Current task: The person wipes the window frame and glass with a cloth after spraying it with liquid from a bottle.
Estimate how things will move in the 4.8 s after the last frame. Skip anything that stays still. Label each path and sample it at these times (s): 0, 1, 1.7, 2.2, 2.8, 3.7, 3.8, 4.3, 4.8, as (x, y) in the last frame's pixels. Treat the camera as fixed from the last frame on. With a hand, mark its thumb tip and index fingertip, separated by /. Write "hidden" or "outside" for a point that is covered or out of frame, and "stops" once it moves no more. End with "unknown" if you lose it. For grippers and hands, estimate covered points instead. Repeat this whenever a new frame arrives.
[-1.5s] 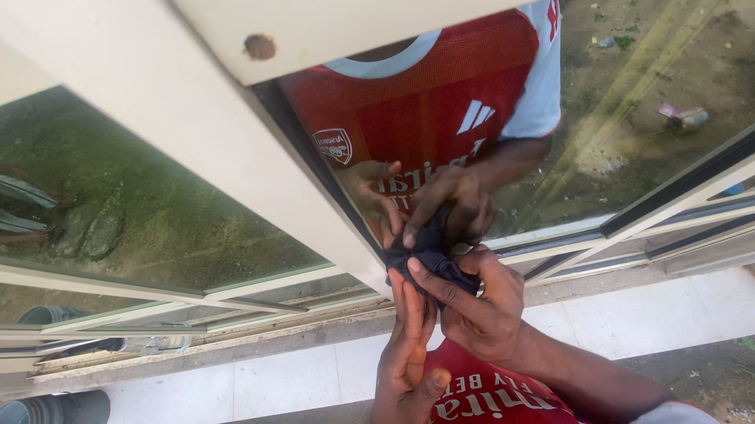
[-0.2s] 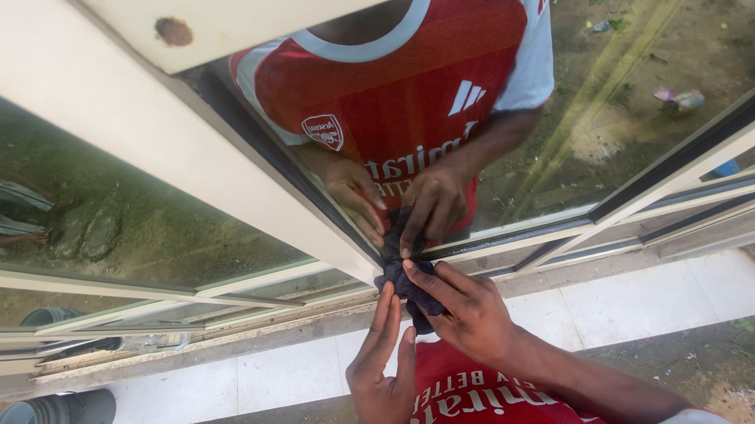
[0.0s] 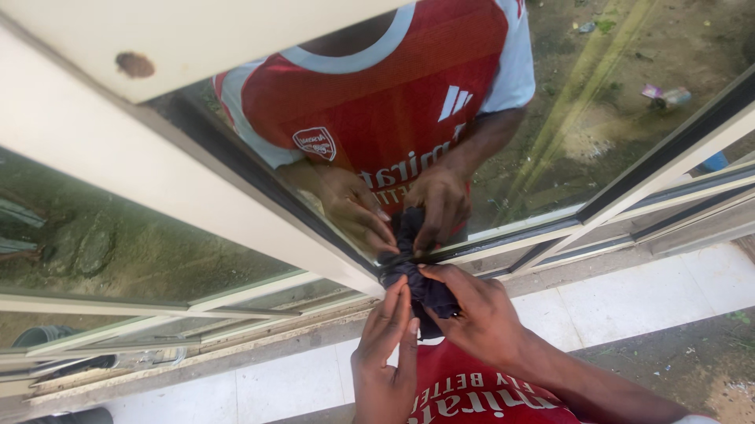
dark navy cloth: (422, 292) (511, 316) (404, 246) (483, 259) (548, 247) (537, 266) (528, 268) (441, 281) (472, 292)
left hand: (417, 323)/(406, 287) (495, 321)/(494, 293) (386, 314)/(383, 294) (463, 312)/(444, 261) (523, 316)/(523, 258) (522, 325)/(517, 272) (511, 322)/(510, 274) (430, 313)/(433, 296) (441, 320)/(447, 301)
right hand: (429, 306)/(426, 265) (504, 305)/(491, 299) (391, 289)/(378, 275) (455, 274)/(453, 272) (535, 248)/(548, 229) (524, 264)/(534, 247) (516, 265)/(523, 247) (448, 288)/(433, 268) (456, 312)/(467, 275)

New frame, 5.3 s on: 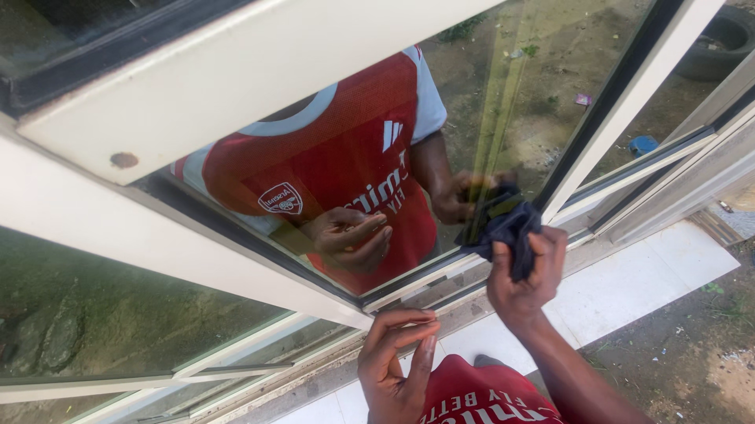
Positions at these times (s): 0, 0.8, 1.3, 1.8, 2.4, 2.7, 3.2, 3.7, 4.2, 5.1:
dark navy cloth: (512, 233) (514, 223) (410, 281) (454, 225) (412, 273) (507, 236) (419, 281) (454, 267) (416, 283) (554, 239)
left hand: (432, 339)/(437, 326) (409, 349)/(403, 337) (399, 350)/(391, 343) (396, 354)/(386, 346) (392, 359)/(381, 352) (369, 361)/(361, 355) (382, 357)/(375, 352) (395, 348)/(387, 341) (391, 352)/(385, 347) (441, 333)/(438, 323)
right hand: (492, 238)/(520, 233) (505, 223)/(531, 201) (418, 282)/(390, 284) (457, 236)/(451, 210) (416, 284)/(386, 286) (498, 249)/(479, 248) (429, 301)/(401, 293) (468, 287)/(436, 279) (438, 311)/(407, 292) (558, 258)/(536, 242)

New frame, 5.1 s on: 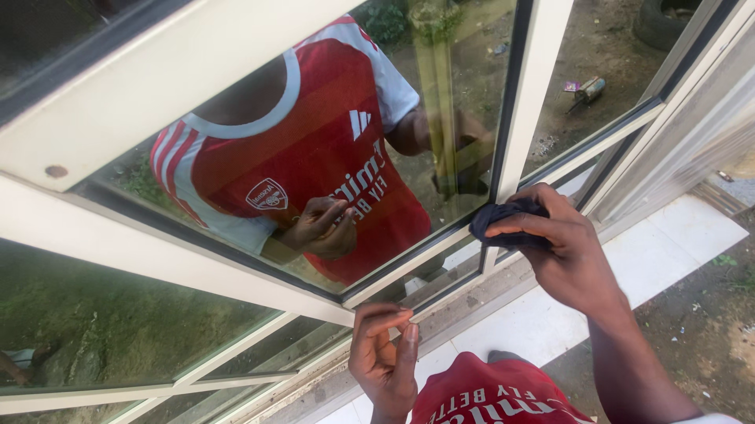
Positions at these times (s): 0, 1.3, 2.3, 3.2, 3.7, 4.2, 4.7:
dark navy cloth: (507, 224) (457, 204) (509, 247) outside outside outside outside
left hand: (410, 326)/(406, 316) (459, 278)/(451, 273) (477, 323)/(440, 283) outside outside outside outside
right hand: (515, 242)/(489, 228) (464, 226)/(455, 214) (494, 258)/(507, 250) outside/(441, 419) outside outside outside

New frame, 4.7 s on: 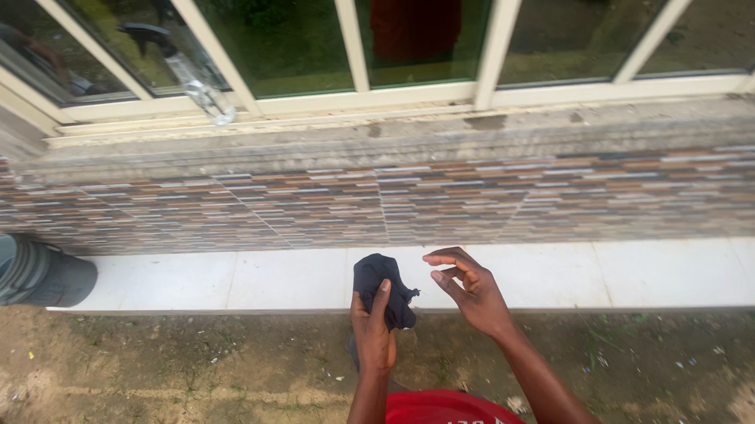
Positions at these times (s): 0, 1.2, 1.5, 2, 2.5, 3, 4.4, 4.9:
dark navy cloth: (382, 289) (221, 111) (214, 118) (320, 227) (486, 322) (512, 273) (625, 206) (601, 204)
clear spray bottle with black trigger: (195, 85) (208, 73) (207, 95) (326, 216) (508, 342) (611, 313) outside outside
left hand: (385, 284)/(378, 269) (229, 100)/(216, 87) (235, 112)/(211, 108) (342, 231)/(329, 211) (496, 356)/(508, 331) (531, 266)/(531, 246) (641, 194)/(616, 176) (613, 194)/(597, 177)
right hand: (435, 276)/(426, 261) (234, 107)/(231, 73) (240, 124)/(228, 98) (340, 232)/(344, 209) (494, 328)/(504, 284) (584, 294)/(596, 268) (728, 111)/(725, 79) (698, 119)/(704, 88)

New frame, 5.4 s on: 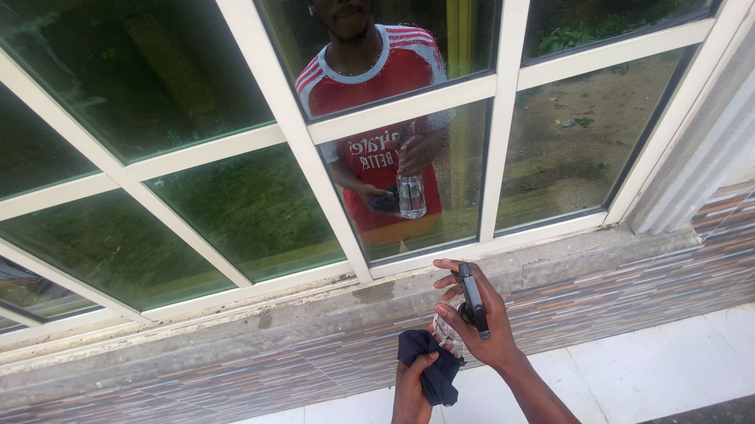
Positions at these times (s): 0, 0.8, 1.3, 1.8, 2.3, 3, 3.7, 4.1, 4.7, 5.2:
dark navy cloth: (429, 365) (389, 377) (377, 381) (372, 383) (378, 384) (410, 388) (461, 393) (481, 388) (501, 389) (507, 386)
clear spray bottle with black trigger: (458, 318) (401, 333) (382, 343) (371, 347) (379, 346) (414, 349) (483, 349) (512, 346) (539, 344) (556, 345)
left hand: (434, 355)/(432, 331) (392, 366)/(395, 340) (378, 371)/(381, 345) (372, 372)/(376, 348) (377, 370)/(383, 350) (408, 375)/(414, 367) (460, 377)/(461, 365) (479, 373)/(479, 364) (499, 373)/(499, 362) (507, 368)/(507, 362)
right hand: (437, 307)/(444, 268) (380, 327)/(388, 298) (360, 334)/(366, 301) (347, 338)/(353, 307) (353, 336)/(362, 312) (387, 346)/(394, 312) (456, 336)/(462, 326) (486, 340)/(486, 312) (512, 337)/(513, 313) (527, 341)/(526, 309)

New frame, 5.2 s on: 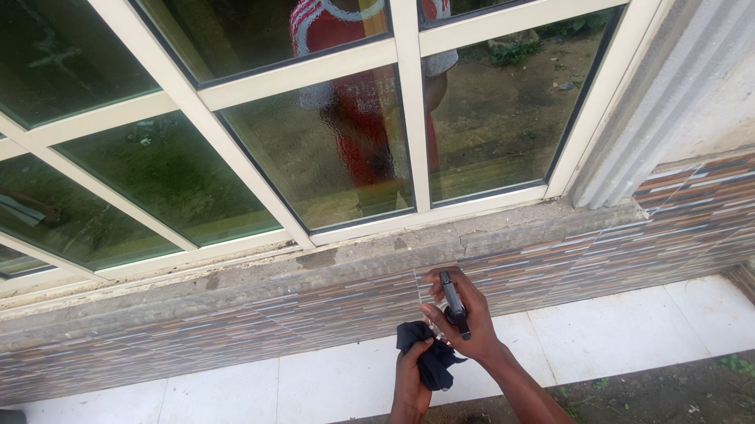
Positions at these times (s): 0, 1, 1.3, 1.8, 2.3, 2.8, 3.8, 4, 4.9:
dark navy cloth: (426, 355) (414, 357) (396, 348) (366, 350) (334, 349) (315, 349) (378, 335) (384, 334) (267, 318)
clear spray bottle with black trigger: (448, 317) (423, 320) (411, 318) (370, 322) (329, 320) (312, 318) (393, 302) (395, 301) (281, 298)
left hand: (428, 338)/(431, 333) (412, 341)/(418, 340) (400, 336)/(405, 329) (372, 337)/(380, 329) (338, 337)/(347, 329) (318, 335)/(328, 328) (385, 326)/(392, 323) (393, 327)/(398, 320) (288, 308)/(276, 303)
right hand: (423, 311)/(427, 282) (399, 317)/(406, 295) (391, 316)/(398, 298) (350, 320)/(359, 302) (308, 322)/(321, 301) (291, 321)/(305, 301) (373, 297)/(385, 290) (377, 299)/(389, 286) (290, 325)/(288, 283)

